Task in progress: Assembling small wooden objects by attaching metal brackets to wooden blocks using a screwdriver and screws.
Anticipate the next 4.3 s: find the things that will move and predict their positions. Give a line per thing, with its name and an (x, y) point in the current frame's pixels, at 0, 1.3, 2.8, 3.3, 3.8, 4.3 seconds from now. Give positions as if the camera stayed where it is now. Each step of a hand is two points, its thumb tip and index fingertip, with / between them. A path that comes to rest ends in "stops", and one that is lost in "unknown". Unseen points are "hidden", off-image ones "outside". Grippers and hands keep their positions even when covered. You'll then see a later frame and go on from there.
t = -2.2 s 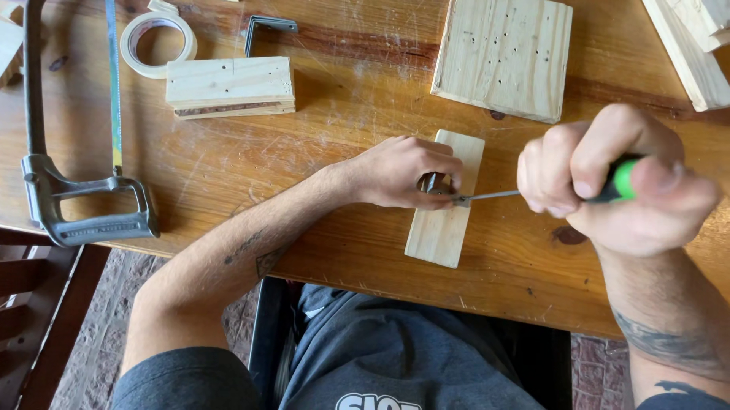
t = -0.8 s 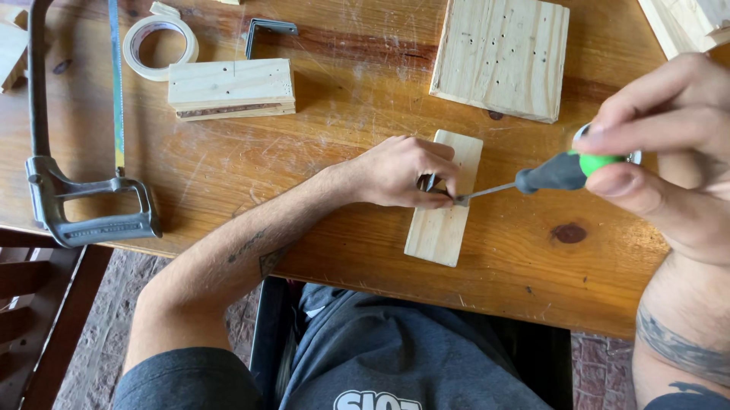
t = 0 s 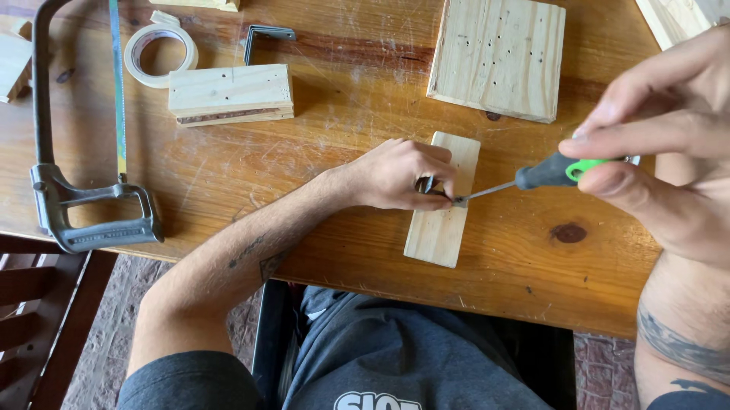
green and gray screwdriver: (545, 173) (547, 163) (547, 160) (546, 151) (555, 183) (537, 189)
right hand: (598, 174)/(577, 147) (604, 149)/(586, 143) (607, 145)/(590, 119) (569, 163)/(548, 107) (459, 199)/(496, 201) (455, 191)/(491, 207)

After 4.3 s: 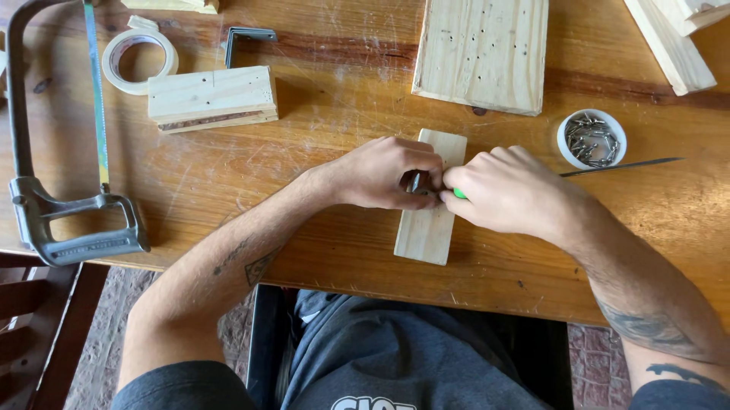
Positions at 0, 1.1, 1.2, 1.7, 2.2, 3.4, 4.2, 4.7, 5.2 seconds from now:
green and gray screwdriver: (525, 182) (655, 109) (666, 101) (561, 135) (525, 152) (503, 162) (498, 167) (505, 145) (503, 157)
left hand: (433, 204)/(434, 186) (429, 201)/(423, 187) (426, 202)/(420, 188) (418, 197)/(422, 190) stops
right hand: (443, 188)/(480, 202) (582, 131)/(582, 128) (586, 119)/(590, 120) (576, 113)/(568, 69) (540, 134)/(528, 113) (525, 168)/(520, 114) (535, 164)/(528, 141) (562, 134)/(526, 113) (543, 151)/(521, 127)

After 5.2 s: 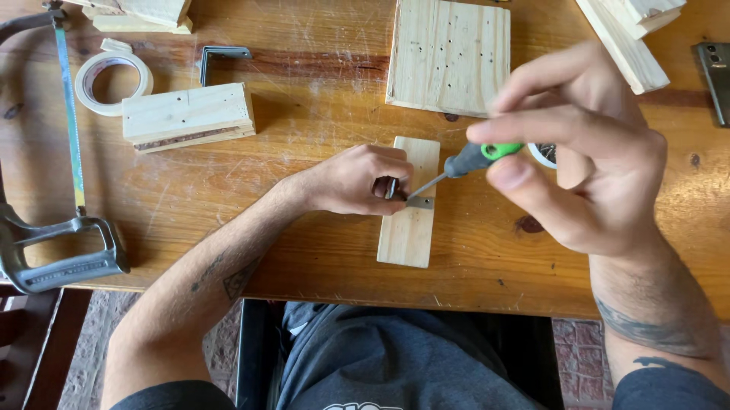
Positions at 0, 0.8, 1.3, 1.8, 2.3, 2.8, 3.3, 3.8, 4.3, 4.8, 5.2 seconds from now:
green and gray screwdriver: (465, 162) (473, 162) (472, 148) (464, 154) (544, 128) (477, 190) (479, 180) (608, 99) (607, 105) (606, 107) (611, 86)
metal L-bracket: (405, 199) (405, 199) (405, 199) (405, 199) (404, 200) (394, 195) (394, 195) (402, 194) (402, 194) (401, 166) (385, 128)
small metal screw: (406, 199) (406, 198) (405, 195) (405, 194) (404, 196) (402, 198) (475, 158) (545, 119) (543, 122) hidden hidden
left hand: (399, 206)/(399, 198) (398, 206)/(399, 197) (402, 204)/(400, 194) (403, 205)/(398, 194) (403, 209)/(401, 196) (391, 207)/(404, 186) (392, 207)/(402, 187) (390, 202)/(400, 196) (390, 201)/(399, 196) (394, 160)/(403, 151) (388, 127)/(390, 120)
right hand: (500, 155)/(480, 133) (502, 154)/(495, 129) (525, 128)/(487, 97) (488, 147)/(482, 118) (523, 137)/(497, 117) (411, 201)/(429, 197) (418, 180)/(428, 191) (554, 119)/(555, 123) (554, 126)/(550, 126) (554, 130)/(546, 128) (556, 97)/(555, 99)

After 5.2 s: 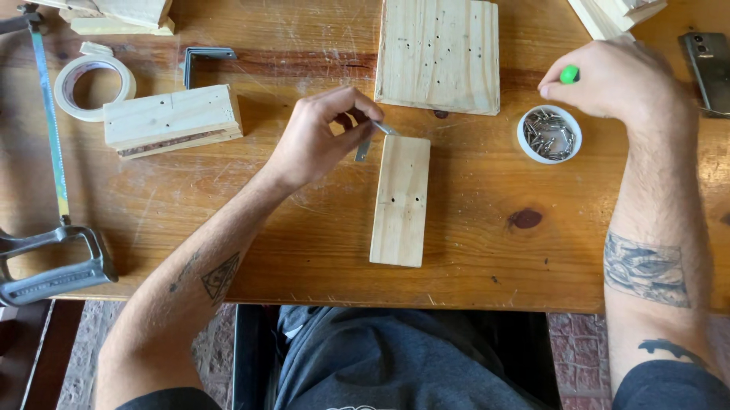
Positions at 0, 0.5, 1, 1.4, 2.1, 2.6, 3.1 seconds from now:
green and gray screwdriver: (599, 80) (586, 63) (584, 66) (586, 65) (583, 67) (582, 68) (576, 70)
metal L-bracket: (373, 128) (254, 48) (238, 53) (268, 42) (313, 63) stops
metal L-bracket: (196, 54) (226, 51) (248, 50) (262, 49) (310, 61) stops
small rectangular wooden block: (400, 202) (400, 202) (400, 202) (400, 202) (400, 202) (342, 215) (212, 198)
left hand: (377, 126)/(378, 120) (253, 44)/(258, 40) (232, 59)/(208, 35) (246, 43)/(269, 34) (427, 156)/(390, 113) (343, 243)/(371, 197) (234, 177)/(232, 126)
right hand: (545, 92)/(544, 94) (546, 76)/(548, 73) (543, 78)/(546, 79) (542, 78)/(546, 79) (540, 80)/(544, 81) (536, 80)/(542, 76) (530, 81)/(536, 78)

